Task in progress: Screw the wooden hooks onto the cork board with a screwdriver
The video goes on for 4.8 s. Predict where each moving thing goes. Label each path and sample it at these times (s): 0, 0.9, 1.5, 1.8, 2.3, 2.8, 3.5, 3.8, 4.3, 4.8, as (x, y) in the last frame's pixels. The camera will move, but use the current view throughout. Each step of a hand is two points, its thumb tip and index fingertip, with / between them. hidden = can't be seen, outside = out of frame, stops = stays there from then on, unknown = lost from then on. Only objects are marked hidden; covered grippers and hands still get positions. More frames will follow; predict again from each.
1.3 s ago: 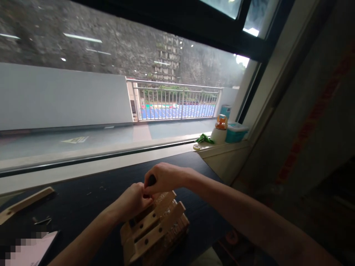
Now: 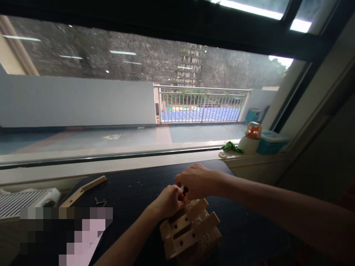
right hand: (185, 196)/(182, 191) (188, 191)/(186, 192) (190, 191)/(188, 193) (187, 191)/(188, 190) (187, 192)/(185, 190) (187, 192)/(185, 193) (187, 189)/(184, 189) (187, 189)/(185, 187) (187, 191)/(188, 190) (188, 193)/(187, 195)

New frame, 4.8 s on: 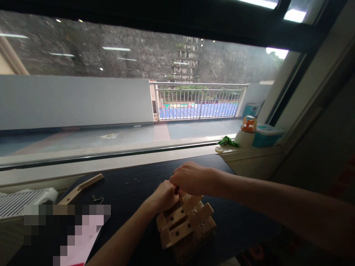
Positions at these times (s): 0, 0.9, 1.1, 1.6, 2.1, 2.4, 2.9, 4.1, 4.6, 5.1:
black-handled screwdriver: (177, 189) (176, 184) (178, 184) (179, 182) (179, 184) (179, 182) (179, 181) (178, 181) (175, 180) (176, 184)
left hand: (179, 193)/(179, 197) (178, 193)/(180, 198) (178, 193)/(179, 199) (178, 195)/(178, 201) (178, 195)/(178, 201) (179, 194)/(178, 201) (177, 194)/(180, 199) (178, 194)/(180, 198) (176, 194)/(179, 196) (167, 196)/(168, 189)
right hand: (182, 185)/(181, 188) (176, 184)/(178, 183) (179, 185)/(177, 182) (182, 183)/(182, 184) (183, 184)/(178, 184) (180, 185)/(182, 183) (176, 184)/(179, 184) (176, 186)/(179, 186) (174, 185)/(173, 183) (180, 188)/(174, 186)

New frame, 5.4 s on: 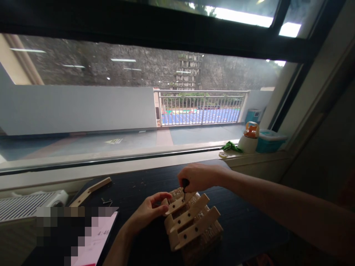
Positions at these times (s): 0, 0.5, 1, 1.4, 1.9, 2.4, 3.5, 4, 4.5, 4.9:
left hand: (170, 208)/(173, 198) (170, 214)/(175, 206) (171, 213)/(175, 206) (170, 212)/(175, 204) (171, 212)/(173, 208) (170, 212)/(173, 208) (170, 212)/(174, 205) stops
right hand: (190, 190)/(184, 190) (186, 187)/(182, 191) (184, 187)/(183, 188) (186, 187)/(186, 190) (185, 185)/(182, 188) (182, 185)/(182, 189) (183, 185)/(185, 185) (185, 184)/(184, 186) (184, 186)/(185, 183) (187, 185)/(184, 187)

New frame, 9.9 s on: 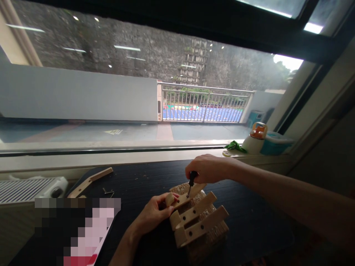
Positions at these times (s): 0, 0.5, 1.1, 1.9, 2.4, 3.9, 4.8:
right hand: (198, 179)/(190, 181) (192, 183)/(190, 179) (190, 181)/(193, 179) (189, 178)/(190, 177) (193, 180)/(190, 181) (193, 180)/(191, 180) (190, 181)/(189, 177)

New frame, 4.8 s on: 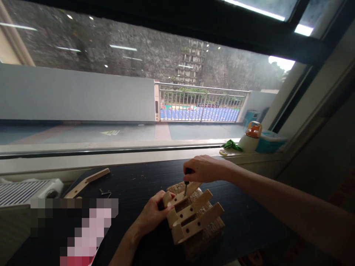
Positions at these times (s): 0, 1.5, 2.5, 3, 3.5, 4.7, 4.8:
right hand: (186, 179)/(186, 175) (186, 175)/(180, 168) (187, 176)/(183, 173) (190, 175)/(180, 171) (189, 174)/(181, 169) stops

